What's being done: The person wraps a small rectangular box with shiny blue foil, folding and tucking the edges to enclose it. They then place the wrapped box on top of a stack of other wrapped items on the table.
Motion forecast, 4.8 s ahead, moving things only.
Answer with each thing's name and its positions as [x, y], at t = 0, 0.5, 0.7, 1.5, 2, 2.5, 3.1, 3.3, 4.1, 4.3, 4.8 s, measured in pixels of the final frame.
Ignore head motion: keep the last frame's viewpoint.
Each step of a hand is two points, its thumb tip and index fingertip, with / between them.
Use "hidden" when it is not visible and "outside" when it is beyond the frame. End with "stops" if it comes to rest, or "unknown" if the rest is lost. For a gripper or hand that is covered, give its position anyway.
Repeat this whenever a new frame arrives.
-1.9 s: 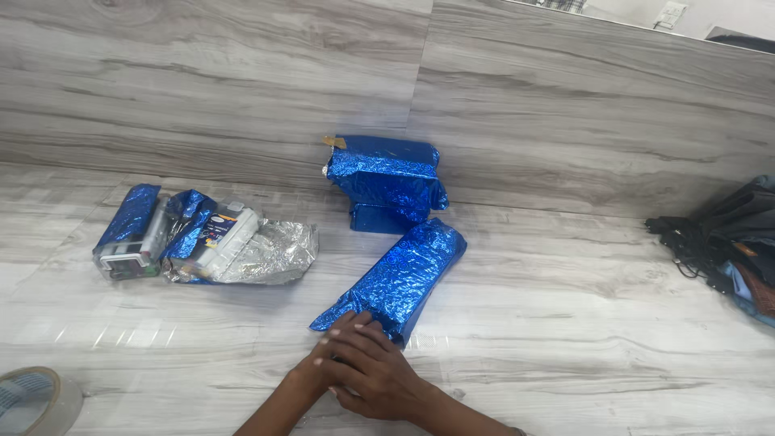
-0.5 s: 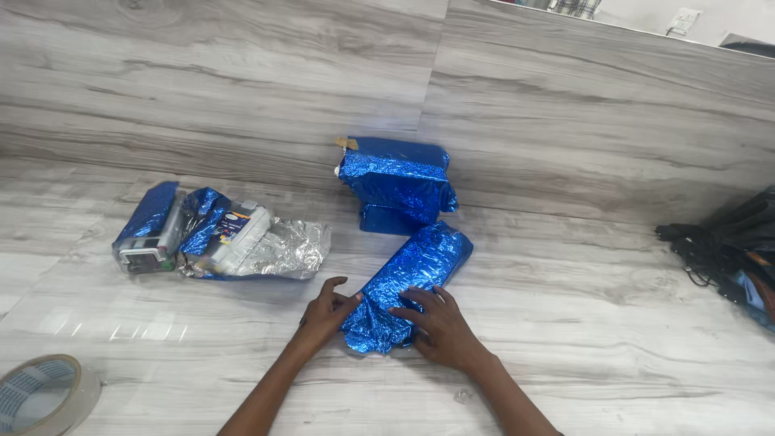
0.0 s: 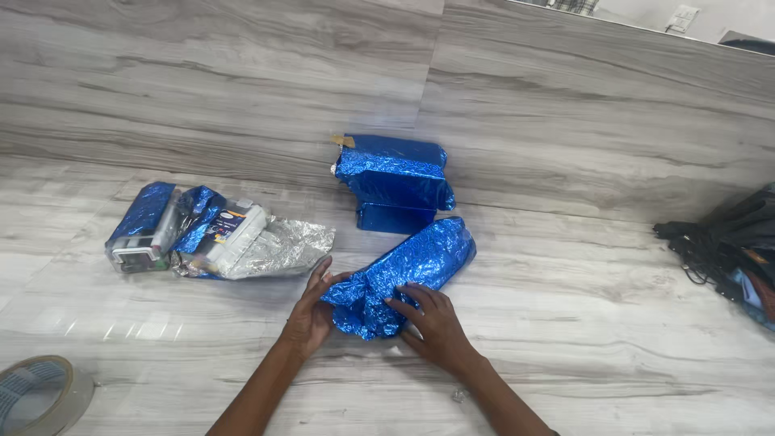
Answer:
small box wrapped in shiny blue foil: [402, 277] [392, 276] [393, 280] [370, 272] [391, 295] [387, 291] [381, 293] stops
strip of black tape: hidden [299, 326] [296, 324] [293, 323] [313, 349] [320, 350] [326, 383] [325, 373] [326, 383] stops
left hand: [330, 277]/[330, 258] [357, 303]/[324, 260] [356, 301]/[321, 252] [366, 298]/[339, 244] [387, 319]/[382, 294] [386, 336]/[383, 325] [384, 379]/[382, 368] [380, 371]/[378, 369] [381, 393]/[377, 381] [382, 385]/[379, 380] [386, 390]/[391, 359]
right hand: [400, 336]/[387, 300] [369, 297]/[356, 245] [370, 307]/[344, 255] [373, 292]/[382, 260] [401, 318]/[410, 302] [414, 345]/[409, 337] [413, 372]/[403, 361] [411, 356]/[412, 333] [429, 384]/[418, 377] [426, 390]/[414, 371] [420, 374]/[415, 362]

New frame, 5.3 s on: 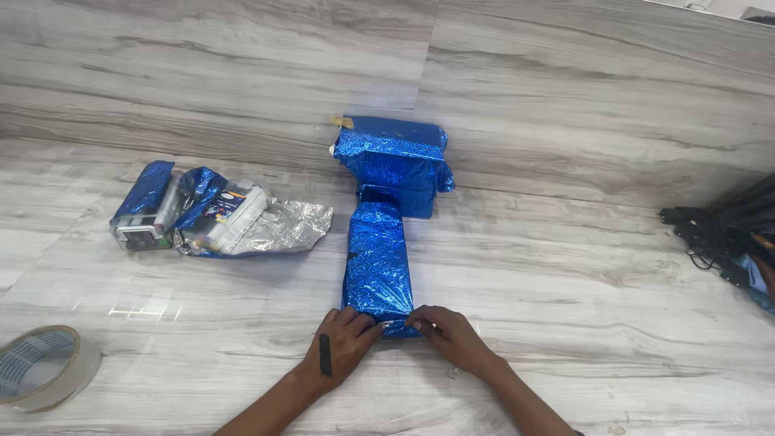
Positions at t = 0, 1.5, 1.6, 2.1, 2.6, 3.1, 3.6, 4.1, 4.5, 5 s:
small box wrapped in shiny blue foil: [378, 268] [387, 239] [390, 238] [389, 217] [387, 208] [389, 215] [393, 224] [400, 231] [393, 225] [390, 225]
strip of black tape: [325, 354] [325, 267] [325, 261] [325, 242] [318, 230] [330, 231] [343, 228] [432, 194] [407, 213] [404, 219]
left hand: [373, 339]/[383, 326] [385, 240]/[381, 237] [385, 230]/[381, 227] [380, 203]/[379, 198] [389, 233]/[385, 197] [391, 238]/[392, 205] [389, 234]/[392, 222] [402, 256]/[412, 227] [398, 248]/[400, 216] [397, 246]/[396, 214]
right hand: [416, 326]/[409, 320] [413, 246]/[411, 244] [413, 239]/[412, 238] [409, 208]/[415, 193] [415, 195]/[408, 197] [417, 204]/[409, 201] [350, 253]/[346, 245] [438, 187]/[434, 187] [416, 222]/[412, 215] [410, 235]/[403, 229]

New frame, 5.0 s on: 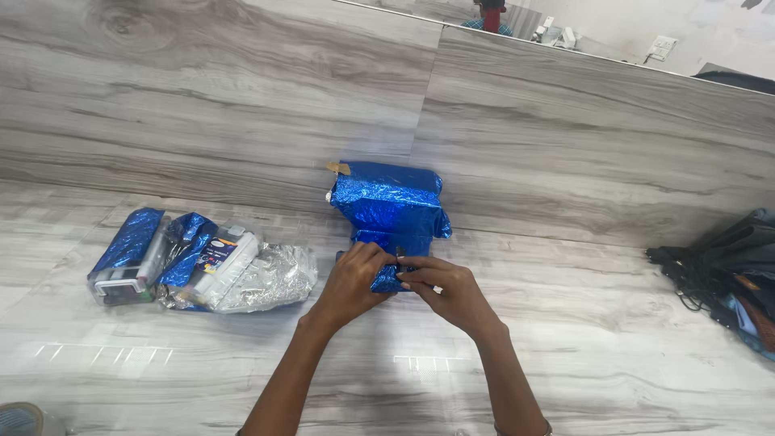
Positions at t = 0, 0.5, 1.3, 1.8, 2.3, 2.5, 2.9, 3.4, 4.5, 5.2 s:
small box wrapped in shiny blue foil: [387, 274] [388, 273] [392, 276] [393, 278] [390, 283] [381, 296] [373, 306] [366, 310] [393, 294] [399, 284]
strip of black tape: [402, 268] [400, 267] [404, 277] [401, 278] [392, 293] [385, 325] [374, 347] [365, 350] hidden hidden
left hand: [394, 295]/[393, 262] [393, 295]/[392, 263] [398, 295]/[390, 252] [395, 300]/[396, 268] [383, 313]/[389, 282] [369, 337]/[384, 302] [365, 357]/[372, 307] [364, 306]/[328, 280] [370, 300]/[362, 259] [388, 311]/[383, 266]
right hand: [408, 285]/[401, 279] [404, 281]/[403, 271] [397, 295]/[394, 267] [396, 298]/[404, 246] [429, 265]/[426, 242] [432, 276]/[419, 269] [413, 296]/[405, 291] [391, 323]/[392, 307] [383, 329]/[408, 291] [429, 302]/[467, 267]

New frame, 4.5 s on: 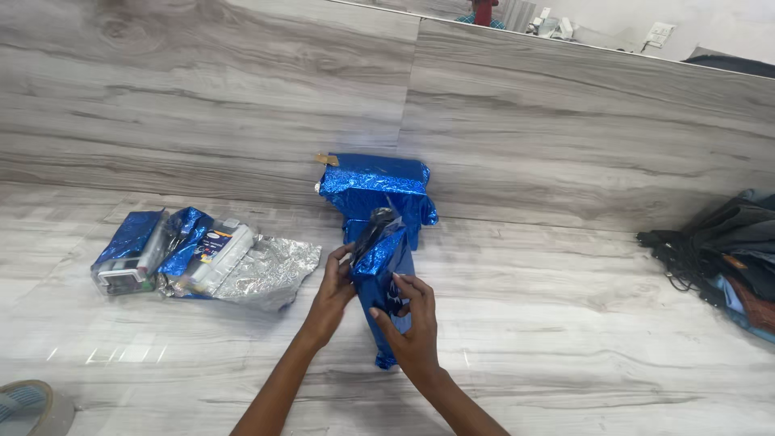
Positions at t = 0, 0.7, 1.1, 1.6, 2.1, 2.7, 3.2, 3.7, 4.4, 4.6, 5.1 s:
small box wrapped in shiny blue foil: [381, 279] [386, 268] [387, 276] [385, 286] [380, 284] [371, 281] [356, 274] [345, 283] stops
left hand: [360, 285]/[352, 246] [377, 294]/[371, 252] [383, 302]/[371, 264] [376, 306]/[371, 291] [374, 292]/[368, 294] [365, 285]/[358, 281] [354, 297]/[342, 295] [348, 355]/[359, 327] [363, 345]/[362, 340] [362, 341]/[361, 339] [356, 350]/[358, 329]
right hand: [372, 311]/[394, 274] [415, 284]/[450, 250] [411, 288]/[437, 249] [404, 299]/[419, 267] [402, 293]/[404, 284] [398, 294]/[411, 275] [393, 305]/[396, 299] [373, 342]/[372, 335] [378, 347]/[389, 322] [381, 342]/[397, 332] [380, 341]/[375, 329]

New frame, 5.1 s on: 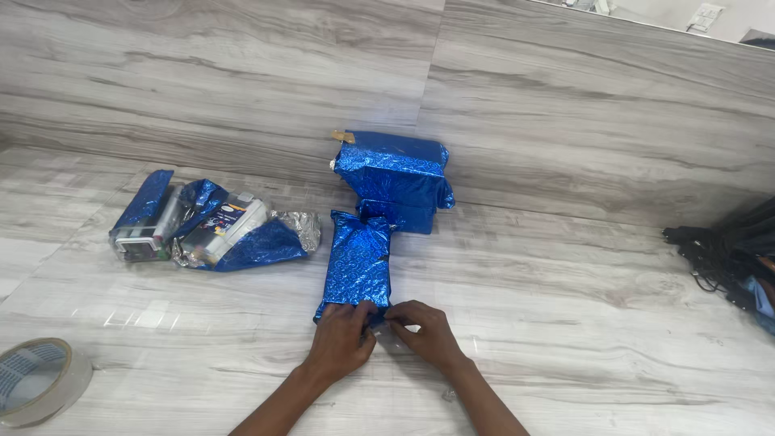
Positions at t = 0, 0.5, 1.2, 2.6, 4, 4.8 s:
left hand: [368, 332]/[372, 312] [372, 334]/[375, 312] [322, 333]/[326, 306] [344, 317]/[340, 312] [355, 302]/[350, 296] [353, 308]/[361, 296]
right hand: [393, 325]/[389, 313] [383, 334]/[379, 318] [389, 323]/[386, 317] [392, 317]/[389, 304] [372, 297]/[377, 295] [371, 291]/[377, 282]

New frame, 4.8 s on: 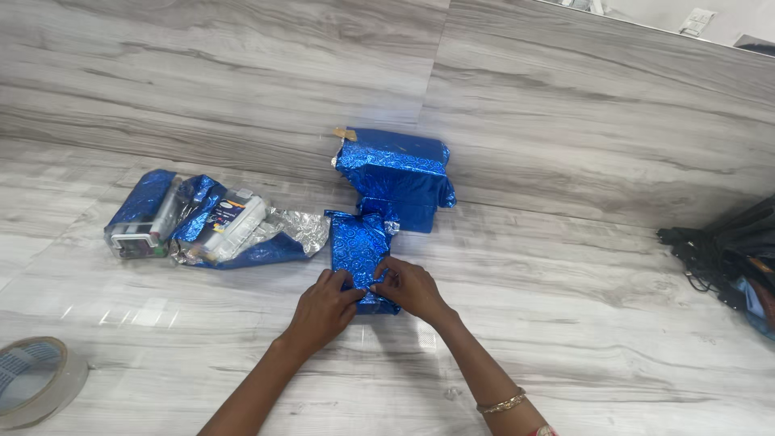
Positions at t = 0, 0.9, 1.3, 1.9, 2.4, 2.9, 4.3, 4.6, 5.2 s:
small box wrapped in shiny blue foil: [362, 263] [361, 263] [362, 260] [361, 262] [361, 266] [364, 263] [378, 265] [378, 257] [388, 204]
left hand: [354, 306]/[362, 294] [356, 307]/[357, 288] [357, 306]/[361, 298] [356, 311]/[354, 275] [359, 335]/[350, 263] [353, 318]/[344, 269] [315, 269]/[320, 267] [329, 276]/[320, 263] [328, 232]/[320, 215]
right hand: [372, 289]/[378, 280] [398, 308]/[367, 298] [402, 302]/[374, 295] [405, 308]/[384, 283] [409, 313]/[389, 274] [403, 300]/[398, 267] [429, 272]/[441, 260] [439, 269]/[435, 262] [449, 235]/[452, 218]

